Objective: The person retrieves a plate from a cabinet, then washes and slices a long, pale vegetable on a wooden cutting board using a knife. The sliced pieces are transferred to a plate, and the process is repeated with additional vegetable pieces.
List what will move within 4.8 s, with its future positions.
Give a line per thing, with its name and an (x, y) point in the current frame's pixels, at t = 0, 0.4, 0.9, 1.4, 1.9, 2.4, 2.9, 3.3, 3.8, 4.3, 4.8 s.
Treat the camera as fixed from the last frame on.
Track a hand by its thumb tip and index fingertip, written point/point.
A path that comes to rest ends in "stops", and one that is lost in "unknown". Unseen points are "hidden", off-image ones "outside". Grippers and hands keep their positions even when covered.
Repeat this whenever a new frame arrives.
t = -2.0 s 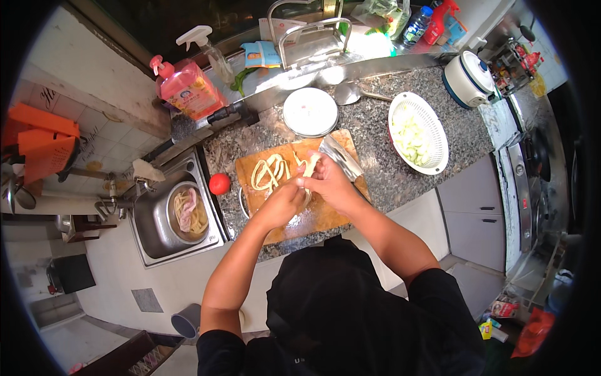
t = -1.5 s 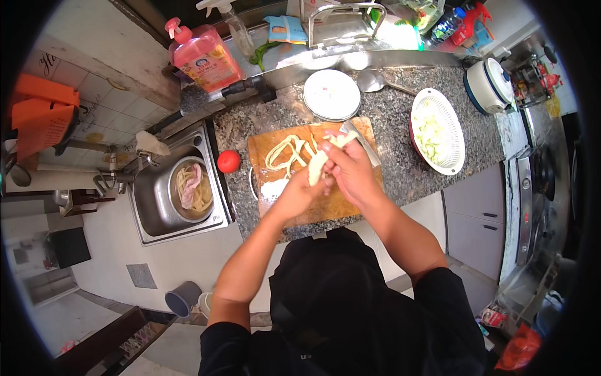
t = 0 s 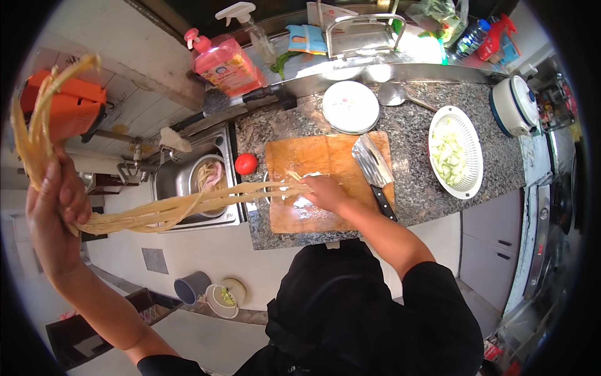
bunch of long pale vegetable strips: (150, 214) (285, 197) (311, 189) (328, 180) (322, 189) (319, 194) (321, 190) (317, 191) (317, 193) (315, 195) (311, 199)
cleaver with black handle: (375, 170) (375, 170) (375, 170) (375, 170) (375, 170) (375, 170) (373, 163) (364, 162) (349, 157) (344, 158) (342, 174)
left hand: (53, 166)/(65, 157) (274, 168)/(269, 171) (319, 158)/(316, 162) (334, 170)/(335, 168) (324, 189)/(317, 185) (322, 201)/(312, 194) (340, 195)/(318, 183) (332, 194)/(320, 176) (337, 190)/(331, 171) (340, 196)/(323, 179) (339, 193)/(321, 182)
right hand: (305, 192)/(300, 182) (327, 187)/(322, 182) (333, 186)/(342, 189) (344, 164)/(346, 165) (335, 192)/(337, 191) (337, 185)/(341, 189) (372, 198)/(379, 183) (381, 189)/(379, 173) (371, 175)/(367, 162) (373, 174)/(368, 163) (372, 191)/(367, 180)

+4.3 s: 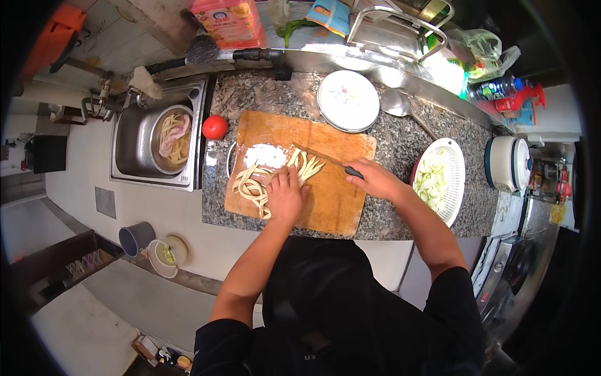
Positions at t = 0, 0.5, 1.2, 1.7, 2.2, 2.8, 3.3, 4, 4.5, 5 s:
bunch of long pale vegetable strips: (280, 180) (274, 184) (276, 187) (268, 186) (275, 190) (276, 193) (281, 189) (269, 189) (281, 194) (281, 194)
cleaver with black handle: (327, 159) (321, 177) (317, 170) (299, 191) (297, 194) (302, 198) (334, 199) (344, 199) (360, 207) (353, 205)
left hand: (305, 188)/(292, 166) (305, 185)/(289, 168) (307, 197)/(285, 171) (294, 203)/(284, 183) (286, 215)/(275, 175) (282, 212)/(278, 185) (286, 198)/(284, 192) (314, 190)/(308, 180) (334, 190)/(335, 181) (334, 193)/(335, 186)
right hand: (349, 178)/(346, 164) (343, 197)/(340, 182) (331, 192)/(332, 183) (318, 213)/(321, 201) (314, 218)/(318, 207) (316, 227)/(320, 214) (339, 232)/(341, 221) (348, 231)/(350, 222) (358, 238)/(360, 230) (356, 228)/(358, 222)

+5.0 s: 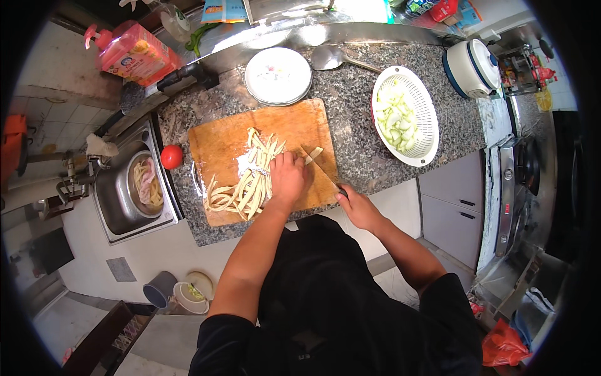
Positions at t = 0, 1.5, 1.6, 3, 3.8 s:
cleaver with black handle: (323, 171) (284, 182) (285, 181) (242, 144) (241, 137)
left hand: (304, 169)/(303, 162) (250, 184)/(248, 178) (252, 183)/(249, 177) (221, 164)/(215, 158) (228, 169)/(219, 158)
right hand: (338, 193)/(340, 186) (304, 207)/(306, 195) (306, 207)/(307, 195) (261, 168)/(265, 163) (257, 158)/(260, 160)

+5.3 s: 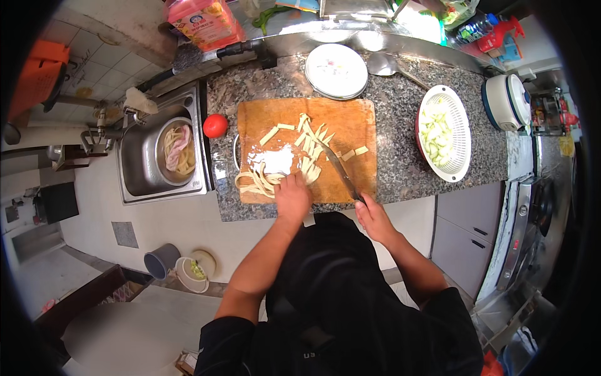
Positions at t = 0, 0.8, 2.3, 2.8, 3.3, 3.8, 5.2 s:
bunch of long pale vegetable strips: (286, 179) (274, 175) (273, 178) (274, 174) (269, 172) (259, 164) (283, 166)
cleaver with black handle: (340, 169) (314, 180) (316, 187) (324, 181) (306, 189) (324, 182) (329, 182)
left hand: (306, 186)/(296, 173) (301, 191)/(292, 179) (296, 195)/(299, 187) (296, 196)/(287, 172) (283, 194)/(288, 180) (252, 177)/(255, 167) (289, 170)/(293, 150)
right hand: (356, 204)/(355, 196) (332, 205)/(334, 193) (337, 208)/(340, 198) (337, 210)/(338, 200) (322, 216)/(328, 207) (332, 213)/(338, 207) (339, 215)/(342, 208)

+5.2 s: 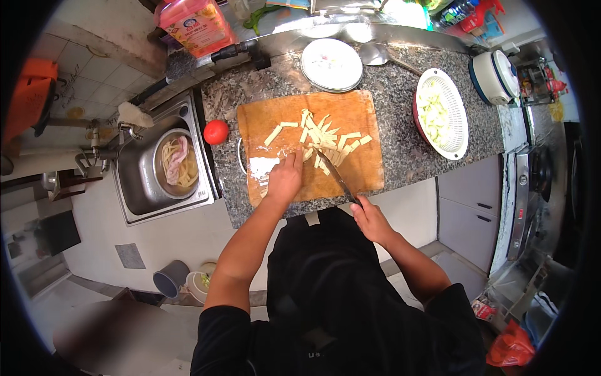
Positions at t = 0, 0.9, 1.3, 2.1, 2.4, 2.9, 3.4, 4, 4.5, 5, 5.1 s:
bunch of long pale vegetable strips: (289, 165) (283, 172) (278, 169) (272, 179) (272, 179) (268, 181) (268, 182) (263, 161) (259, 174) (255, 173) (259, 183)
cleaver with black handle: (337, 176) (318, 186) (318, 175) (298, 192) (296, 192) (299, 192) (316, 183) (322, 177) stops
left hand: (295, 169)/(297, 148) (291, 187)/(292, 178) (287, 183)/(286, 169) (277, 202)/(271, 175) (278, 201)/(271, 176) (271, 201)/(263, 175) (264, 199)/(258, 190) (264, 171)/(265, 167) (251, 189)/(250, 181) (249, 188)/(255, 185) (254, 188)/(258, 185)
right hand: (352, 206)/(353, 199) (331, 210)/(336, 200) (333, 200)/(336, 192) (319, 219)/(324, 210) (316, 219)/(322, 209) (315, 217)/(322, 208) (331, 211)/(336, 204) (339, 211)/(339, 205) stops

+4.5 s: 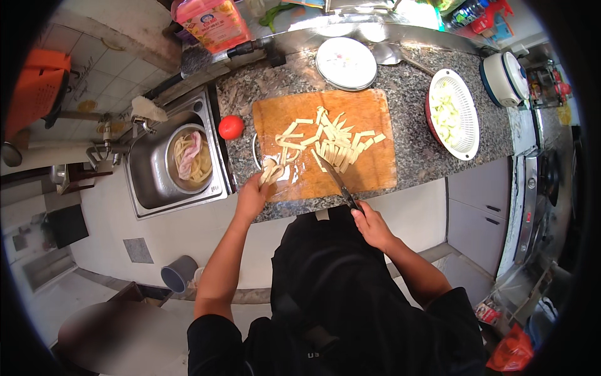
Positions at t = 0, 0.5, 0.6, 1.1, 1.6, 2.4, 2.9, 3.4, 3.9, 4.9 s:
bunch of long pale vegetable strips: (273, 169) (270, 168) (274, 178) (275, 178) (275, 174) (283, 178) (284, 184) (285, 182) (281, 175) (280, 181)
cleaver with black handle: (338, 180) (336, 175) (336, 178) (329, 182) (334, 186) (312, 187) (304, 182) (298, 176) (309, 177) (297, 192)
left hand: (266, 185)/(265, 176) (264, 183)/(270, 181) (269, 183)/(272, 181) (286, 194)/(265, 173) (272, 175)/(268, 161) (284, 189)/(281, 178) (279, 192)/(276, 190) (283, 188)/(278, 188) (284, 192)/(277, 183) (284, 195)/(277, 187)
right hand: (354, 211)/(354, 204) (353, 208)/(354, 201) (352, 209)/(353, 201) (347, 214)/(349, 204) (353, 217)/(354, 207) (337, 209)/(339, 195) unknown

